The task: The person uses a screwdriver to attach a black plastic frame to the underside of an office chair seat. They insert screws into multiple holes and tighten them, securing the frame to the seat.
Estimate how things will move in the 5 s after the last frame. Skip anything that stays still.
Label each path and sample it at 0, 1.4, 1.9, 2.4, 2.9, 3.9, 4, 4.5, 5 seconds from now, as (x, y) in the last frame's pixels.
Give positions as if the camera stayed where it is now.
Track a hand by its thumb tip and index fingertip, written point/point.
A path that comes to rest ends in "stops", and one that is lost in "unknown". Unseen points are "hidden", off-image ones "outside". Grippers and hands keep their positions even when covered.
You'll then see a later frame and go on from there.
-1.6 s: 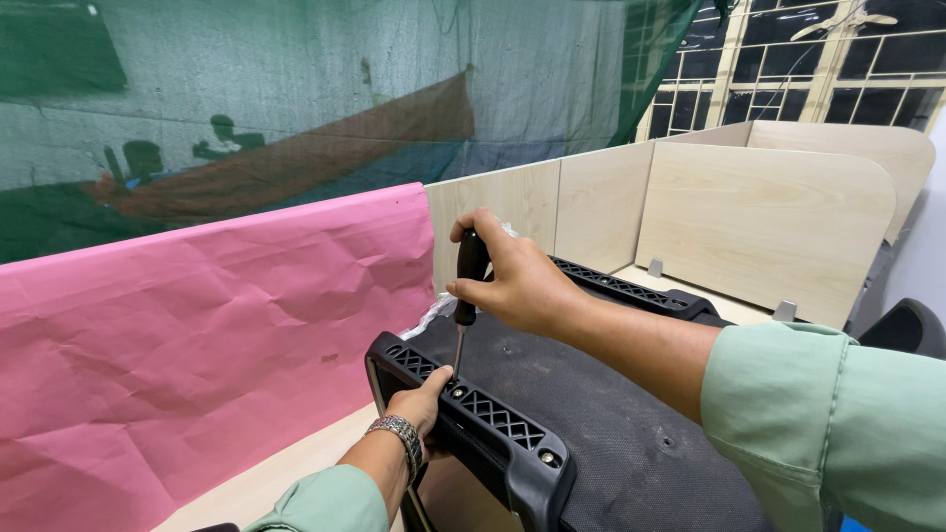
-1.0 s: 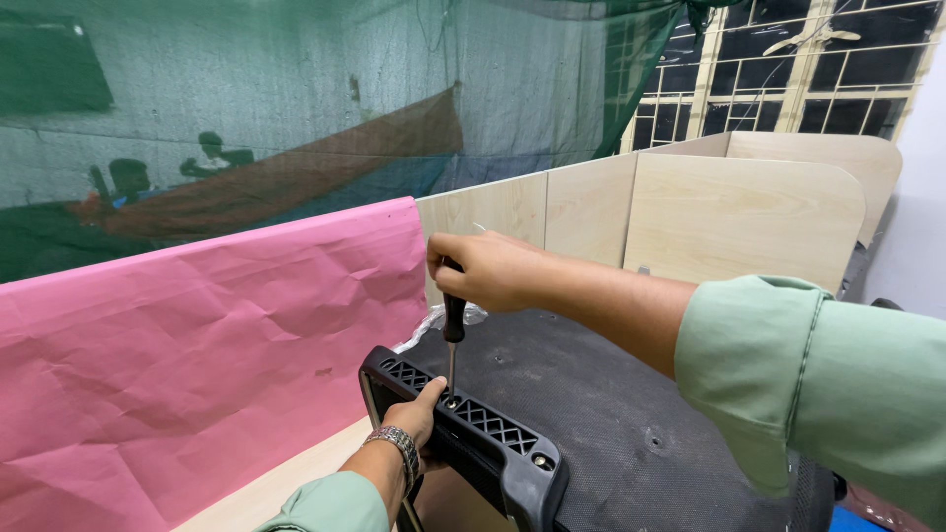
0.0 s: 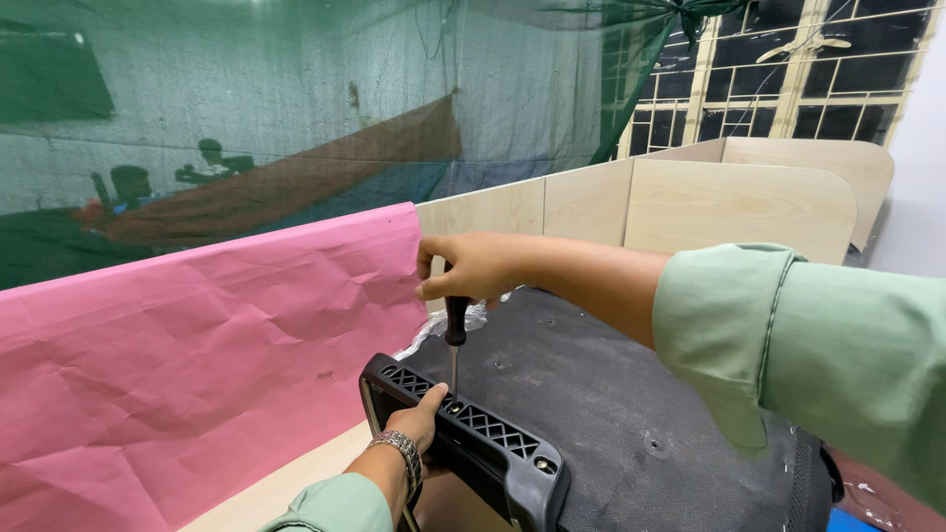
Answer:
black-handled screwdriver: (455, 328) (448, 340) (450, 336) (635, 367) (677, 418) (760, 517) (757, 520) (755, 526) (693, 485)
black plastic armrest frame: (461, 432) (457, 443) (455, 445) (445, 450) (431, 444) (416, 453) (415, 453) (410, 469) (410, 449)
black office chair seat: (606, 417) (606, 417) (606, 417) (606, 417) (581, 392) (566, 387) (563, 388) (566, 397) (565, 383)
left hand: (441, 382)/(441, 416) (435, 390)/(436, 427) (431, 395)/(452, 423) (427, 401)/(424, 443) (416, 398)/(417, 438) (419, 404)/(421, 427) (420, 404)/(425, 426) (411, 417)/(420, 431) (368, 377)/(405, 386)
right hand: (435, 296)/(437, 277) (436, 319)/(417, 300) (440, 305)/(418, 274) (554, 360)/(556, 362) (750, 448)/(749, 476) (708, 459)/(704, 492) (709, 458)/(705, 491) (709, 461)/(714, 501) (563, 431)/(563, 444)

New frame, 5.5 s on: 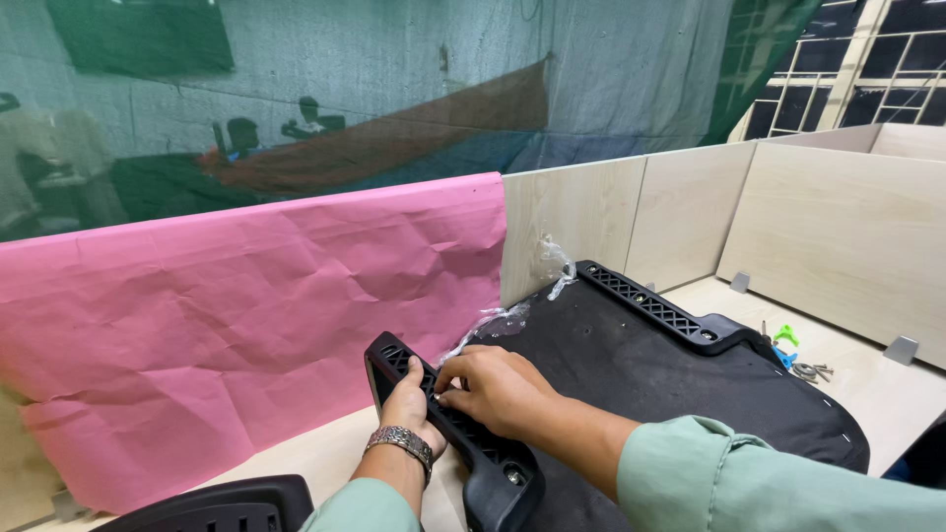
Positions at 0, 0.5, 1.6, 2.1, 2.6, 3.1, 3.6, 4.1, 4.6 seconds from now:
black-handled screwdriver: (675, 495) (592, 451) (622, 501) hidden hidden hidden (781, 523) outside outside
black plastic armrest frame: (451, 429) (468, 418) (472, 424) (482, 418) (479, 423) (482, 430) (497, 408) (629, 331) (717, 306)
small metal screw: (440, 396) (489, 386) (575, 413) hidden hidden hidden (703, 413) (885, 389) hidden
small metal screw: (513, 476) (513, 476) (513, 476) hidden hidden hidden hidden hidden (882, 381)
left hand: (412, 354)/(432, 365) (429, 338)/(456, 350) (549, 424)/(539, 449) (566, 421)/(548, 438) (563, 427)/(547, 445) (569, 440)/(556, 455) (575, 442)/(574, 472) (730, 387)/(691, 390) (829, 365)/(786, 355)
right hand: (444, 401)/(443, 392) (507, 377)/(510, 403) (587, 409)/(580, 423) (576, 428)/(586, 439) (580, 435)/(586, 442) (574, 447)/(581, 453) (679, 409)/(686, 425) (823, 395)/(825, 405) (850, 391)/(859, 399)

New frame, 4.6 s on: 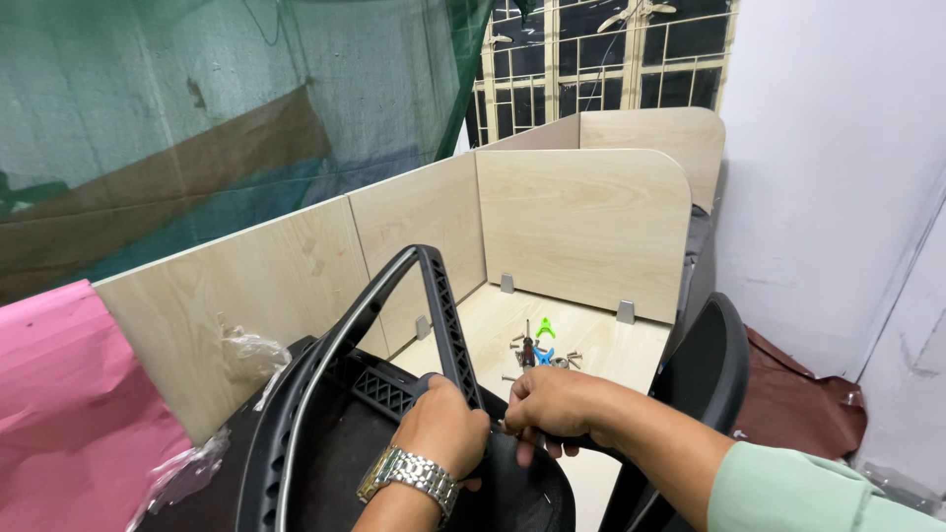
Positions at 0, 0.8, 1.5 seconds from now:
black-handled screwdriver: (599, 446) (618, 384) (613, 369)
black plastic armrest frame: (362, 384) (438, 337) (460, 320)
left hand: (472, 414)/(446, 409) (535, 353)/(511, 339) (546, 343)/(520, 332)
right hand: (508, 422)/(517, 427) (562, 416)/(561, 413) (553, 388)/(553, 382)

